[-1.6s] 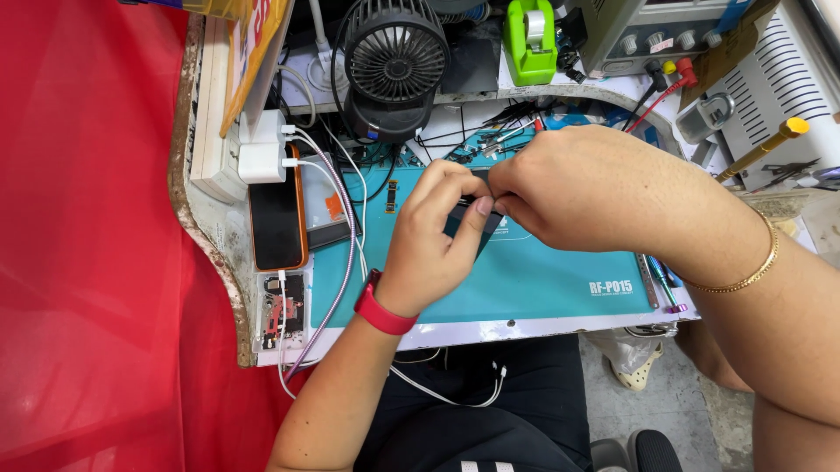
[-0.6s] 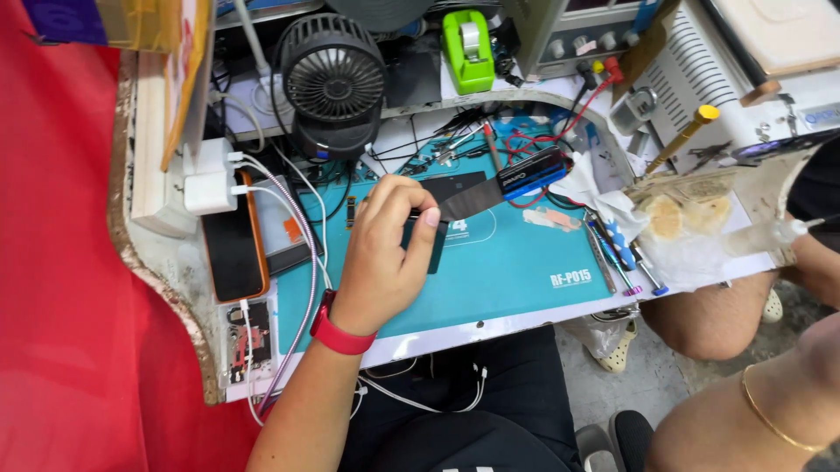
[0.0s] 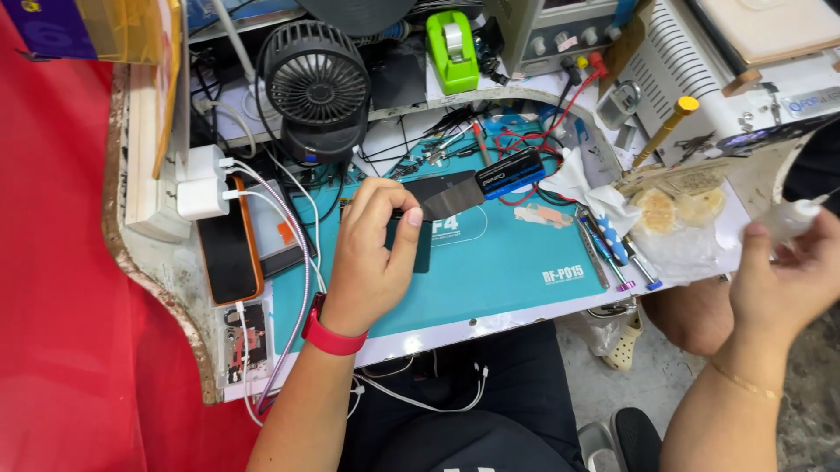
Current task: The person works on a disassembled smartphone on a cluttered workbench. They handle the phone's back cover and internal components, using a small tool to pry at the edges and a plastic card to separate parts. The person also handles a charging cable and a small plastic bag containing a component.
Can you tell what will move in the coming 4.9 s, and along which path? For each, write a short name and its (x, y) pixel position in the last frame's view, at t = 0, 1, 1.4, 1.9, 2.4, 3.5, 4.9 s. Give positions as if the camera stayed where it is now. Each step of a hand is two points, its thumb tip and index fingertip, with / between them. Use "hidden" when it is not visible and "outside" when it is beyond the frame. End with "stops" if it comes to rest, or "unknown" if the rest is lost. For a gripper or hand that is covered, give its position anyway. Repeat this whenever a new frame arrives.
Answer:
clear squeeze bottle with needle tip: (785, 223) (526, 210) (625, 217) (792, 230) (746, 233) stops
thin clear plastic strip: (551, 216) (551, 216) (551, 216) (551, 216) (551, 216) (543, 250) (451, 234)
right hand: (756, 225)/(806, 208) (547, 199)/(505, 192) (610, 228)/(636, 190) (768, 224)/(820, 228) (580, 227)/(578, 215) (547, 243)/(551, 235) (440, 235)/(450, 235)

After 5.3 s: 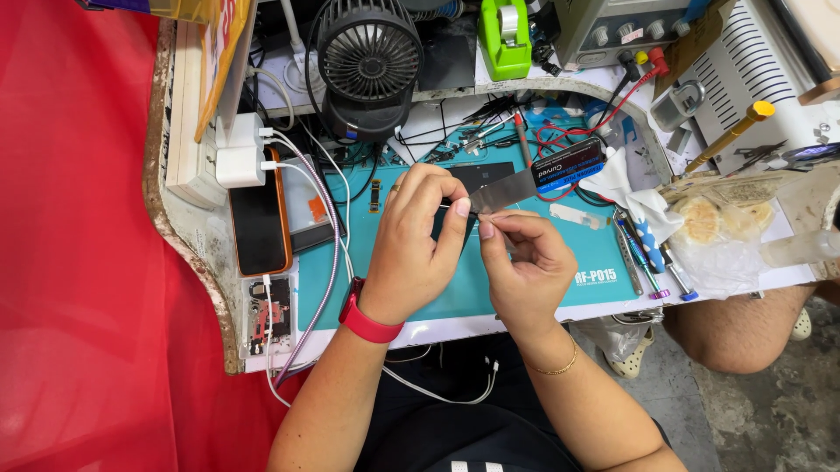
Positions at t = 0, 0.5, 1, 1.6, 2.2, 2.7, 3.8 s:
black smartphone: (453, 224) (452, 223) (451, 223) (450, 225) (450, 223) (450, 228) (468, 233)
metal pry blade with black and blue handle: (539, 176) (535, 166) (536, 168) (532, 165) (535, 169) (585, 145) (546, 150)
thin clear plastic strip: (493, 224) (499, 222) (502, 224) (501, 226) (494, 224) (501, 231) (517, 250)
left hand: (461, 200)/(467, 207) (459, 197)/(465, 204) (460, 198)/(465, 205) (457, 199)/(463, 206) (459, 200)/(465, 207) (458, 205)/(462, 200) (485, 243)/(484, 176)
right hand: (483, 222)/(493, 223) (487, 216)/(513, 204) (485, 221)/(519, 200) (484, 218)/(513, 193) (498, 217)/(558, 180) (613, 143)/(642, 125) (514, 237)/(506, 243)

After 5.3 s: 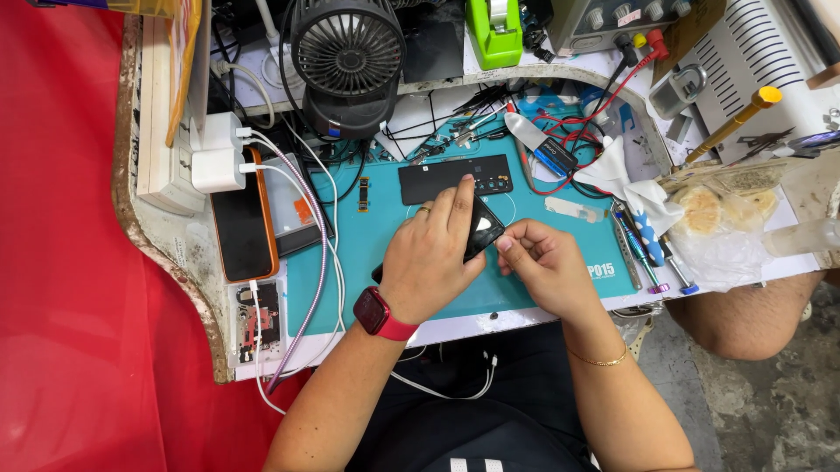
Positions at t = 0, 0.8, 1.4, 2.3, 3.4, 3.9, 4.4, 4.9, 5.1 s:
thin clear plastic strip: (507, 252) (502, 264) (505, 265) (510, 261) (500, 259) (497, 262) stops

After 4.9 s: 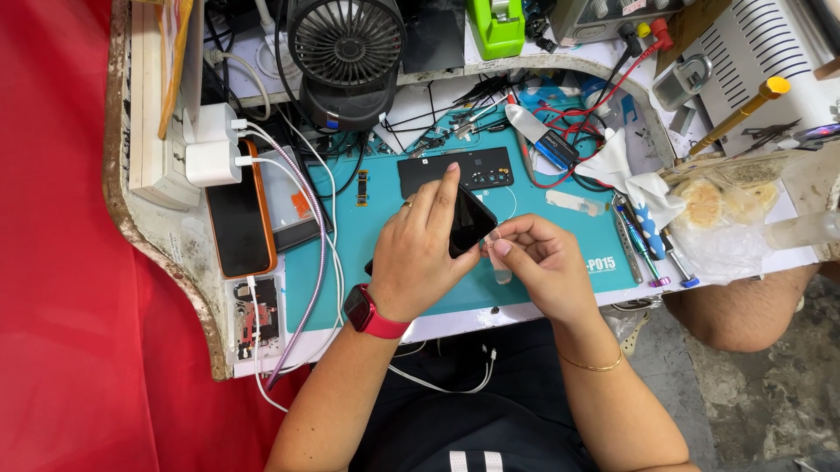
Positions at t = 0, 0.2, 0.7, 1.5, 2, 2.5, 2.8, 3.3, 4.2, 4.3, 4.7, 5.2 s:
black smartphone: (455, 229) (457, 230) (456, 230) (456, 230) (455, 229) (455, 231) (457, 232) (464, 253) (462, 272) (463, 272) (467, 276) (471, 277)
left hand: (472, 244)/(457, 167) (471, 242)/(459, 166) (472, 243)/(460, 166) (475, 242)/(457, 167) (473, 243)/(455, 166) (475, 244)/(455, 167) (475, 245)/(456, 168) (498, 248)/(449, 224) (503, 270)/(442, 259) (502, 271)/(442, 260) (503, 272)/(445, 266) (504, 271)/(451, 266)
right hand: (495, 239)/(490, 233) (501, 234)/(496, 231) (495, 235)/(494, 234) (495, 237)/(490, 242) (491, 236)/(486, 248) (491, 238)/(486, 246) (494, 238)/(489, 248) (500, 274)/(502, 279) (506, 301)/(512, 302) (507, 301)/(512, 303) (510, 308)/(517, 307) (510, 310)/(519, 308)

